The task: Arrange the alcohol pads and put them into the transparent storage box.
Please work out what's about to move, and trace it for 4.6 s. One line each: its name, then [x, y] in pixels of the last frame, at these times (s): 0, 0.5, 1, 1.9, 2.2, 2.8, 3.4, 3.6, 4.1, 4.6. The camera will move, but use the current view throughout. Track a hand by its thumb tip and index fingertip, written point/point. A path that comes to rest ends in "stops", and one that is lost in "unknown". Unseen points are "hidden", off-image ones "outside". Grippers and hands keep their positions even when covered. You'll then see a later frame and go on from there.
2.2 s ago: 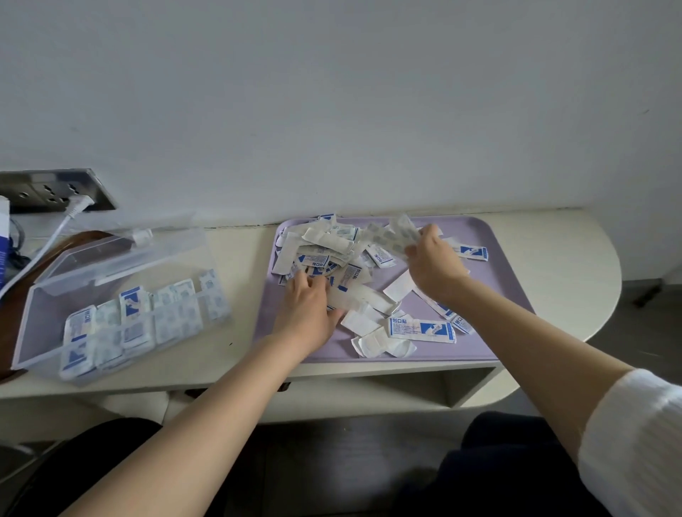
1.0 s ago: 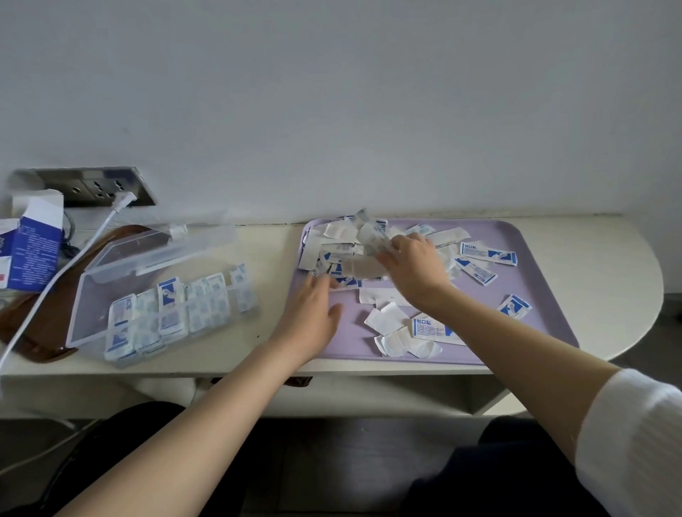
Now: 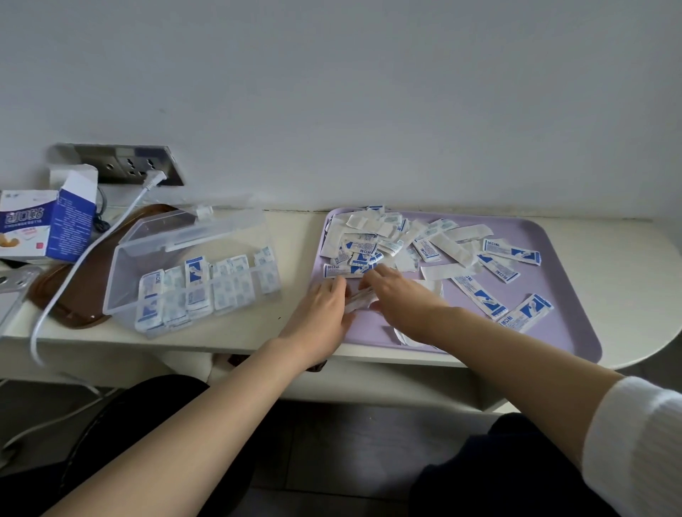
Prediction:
stack of white wrapped pads: [359, 300] [361, 298] [353, 287] [324, 302] [278, 319] [216, 371] [123, 293] [100, 268] [233, 252] [229, 266]
left hand: [351, 306]/[346, 291] [346, 304]/[346, 287] [340, 298]/[339, 282] [300, 307]/[309, 319] [263, 325]/[269, 329] [191, 368]/[206, 381] [103, 294]/[98, 295] [86, 268]/[75, 249] [114, 283]/[110, 267] [120, 283]/[106, 273]
right hand: [374, 300]/[359, 279] [384, 305]/[362, 269] [372, 293]/[362, 281] [334, 297]/[326, 301] [296, 309]/[290, 315] [232, 377]/[244, 393] [110, 304]/[143, 309] [102, 277]/[124, 284] [227, 261]/[243, 259] [221, 273]/[239, 267]

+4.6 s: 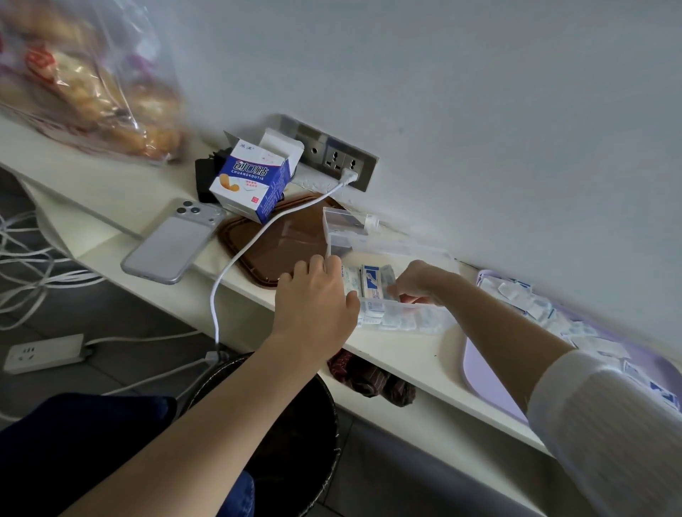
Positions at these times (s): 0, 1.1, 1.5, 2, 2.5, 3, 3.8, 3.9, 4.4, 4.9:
stack of white wrapped pads: [389, 284] [407, 300] hidden hidden hidden hidden hidden hidden hidden hidden
stack of blue and white wrapped pads: hidden hidden hidden [558, 413] [558, 407] [568, 408] [566, 410] [568, 411] [540, 395] [538, 394]
left hand: [356, 276]/[336, 259] [355, 291]/[337, 278] [427, 380]/[444, 366] [536, 403]/[518, 374] [572, 420]/[555, 378] [564, 429]/[554, 390] [562, 426]/[559, 393] [561, 426]/[557, 391] [555, 408]/[534, 359] [544, 417]/[535, 386]
right hand: [387, 288]/[396, 288] [436, 268]/[425, 250] [511, 373]/[508, 350] [584, 401]/[578, 387] [571, 433]/[583, 386] [616, 394]/[612, 369] [646, 400]/[650, 387] [622, 380]/[633, 384] [566, 403]/[552, 368] [562, 400]/[557, 376]

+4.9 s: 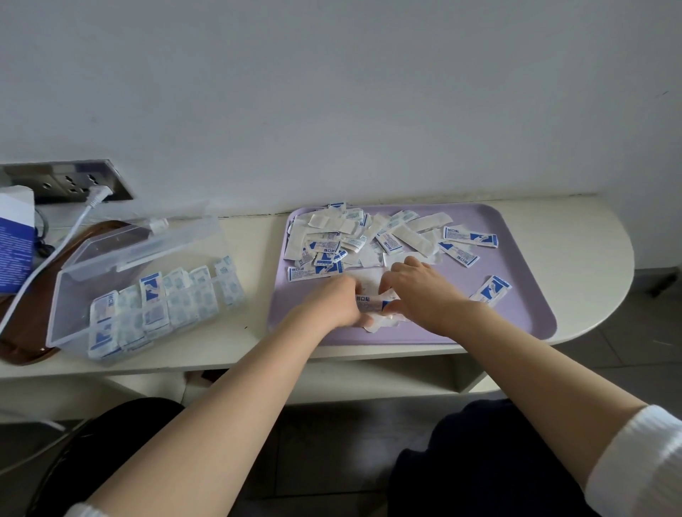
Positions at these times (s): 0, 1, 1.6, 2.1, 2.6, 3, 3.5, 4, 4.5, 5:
stack of blue and white wrapped pads: [375, 303] [370, 291] [369, 296] [380, 313] [381, 311] [367, 295] [362, 297] [358, 301] [351, 303] [338, 291]
left hand: [370, 325]/[362, 299] [352, 300]/[356, 289] [356, 299]/[357, 288] [375, 317]/[351, 304] [374, 323]/[360, 314] [349, 306]/[348, 298] [342, 308]/[342, 295] [331, 319]/[341, 298] [336, 311]/[327, 301] [321, 291]/[318, 293]
right hand: [376, 301]/[372, 280] [378, 291]/[375, 260] [375, 292]/[365, 288] [396, 306]/[380, 291] [384, 310]/[382, 290] [376, 297]/[376, 272] [382, 293]/[372, 283] [372, 301]/[357, 293] [369, 304]/[348, 292] [343, 292]/[343, 294]

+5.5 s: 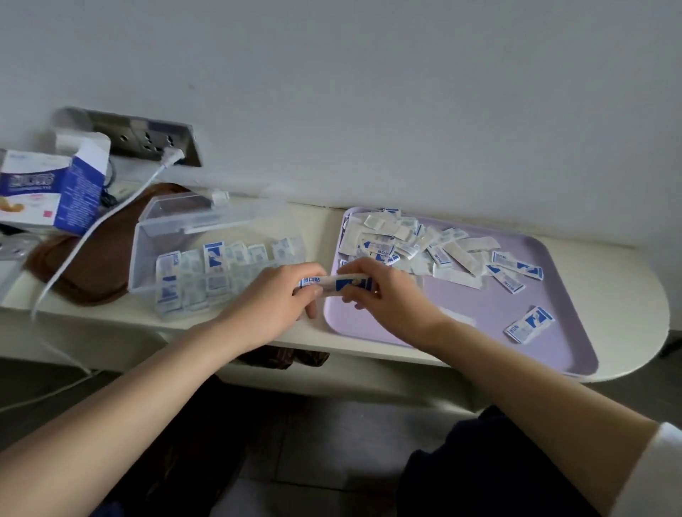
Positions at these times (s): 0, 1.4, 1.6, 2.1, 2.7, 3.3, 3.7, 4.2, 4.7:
stack of blue and white wrapped pads: [335, 282] [274, 341] [248, 309] [207, 244] [196, 266] [192, 266] [194, 272] stops
left hand: [320, 285]/[329, 297] [216, 340]/[230, 332] [197, 311]/[216, 276] [136, 281]/[147, 271] [139, 274]/[151, 267] [139, 273]/[152, 261] [140, 275]/[153, 264] [140, 274]/[155, 262] [141, 278]/[152, 268]
right hand: [345, 285]/[339, 277] [263, 331]/[253, 334] [239, 302]/[248, 319] [209, 245]/[217, 249] [192, 268]/[205, 259] [208, 250]/[210, 256] [233, 231]/[237, 250] [214, 237]/[233, 255] [239, 228]/[245, 245]

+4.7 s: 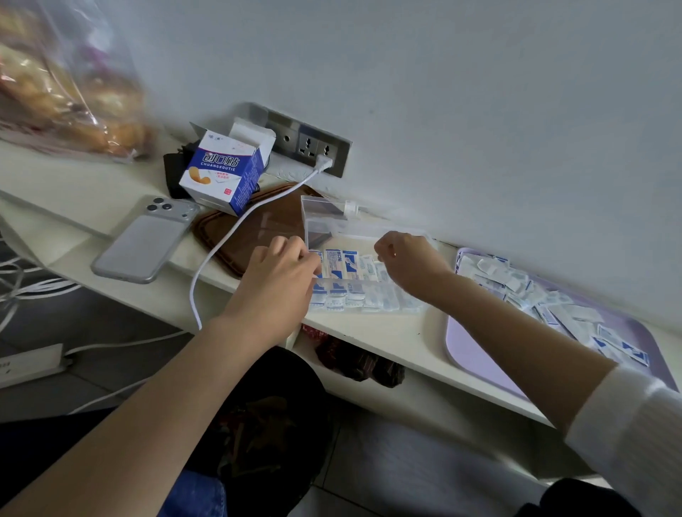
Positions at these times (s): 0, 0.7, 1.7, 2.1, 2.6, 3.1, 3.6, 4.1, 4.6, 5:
stack of blue and white wrapped pads: hidden [503, 273] [506, 281] [524, 325] [559, 330] [551, 338] [544, 328] [552, 326] [525, 338] [516, 344]
left hand: [314, 271]/[320, 264] [448, 353]/[457, 344] [481, 325]/[491, 318] [512, 337]/[522, 325] [502, 354]/[498, 341] [532, 336]/[539, 303] [515, 329]/[510, 333] [511, 316]/[512, 332] [501, 336]/[497, 331] [483, 357]/[492, 339]
right hand: [391, 246]/[387, 261] [506, 318]/[515, 287] [532, 302]/[519, 301] [542, 329]/[521, 323] [581, 328]/[567, 327] [567, 332]/[553, 332] [536, 337]/[538, 319] [552, 325]/[562, 327] [530, 353]/[518, 318] [525, 361]/[501, 338]

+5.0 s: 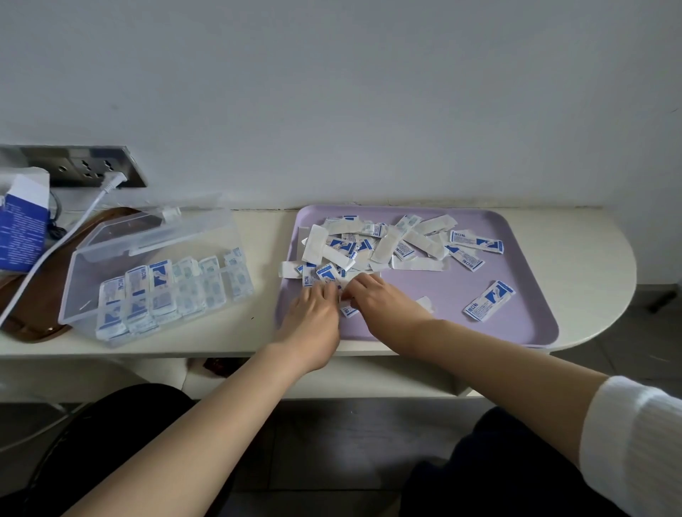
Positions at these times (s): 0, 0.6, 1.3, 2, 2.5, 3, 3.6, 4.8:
stack of blue and white wrapped pads: [343, 290] [384, 269] [376, 270] [354, 290] [351, 294] [330, 291] [256, 301] [85, 262]
left hand: [322, 315]/[331, 292] [325, 292]/[346, 268] [330, 286]/[330, 280] [352, 287]/[344, 281] [339, 302]/[338, 287] [308, 293]/[314, 309] [237, 301]/[241, 314] [51, 261]/[49, 252]
right hand: [367, 302]/[342, 288] [417, 270]/[401, 264] [398, 265]/[392, 264] [367, 292]/[360, 283] [361, 308]/[351, 282] [345, 289]/[345, 293] [282, 289]/[268, 290] [107, 258]/[105, 273]

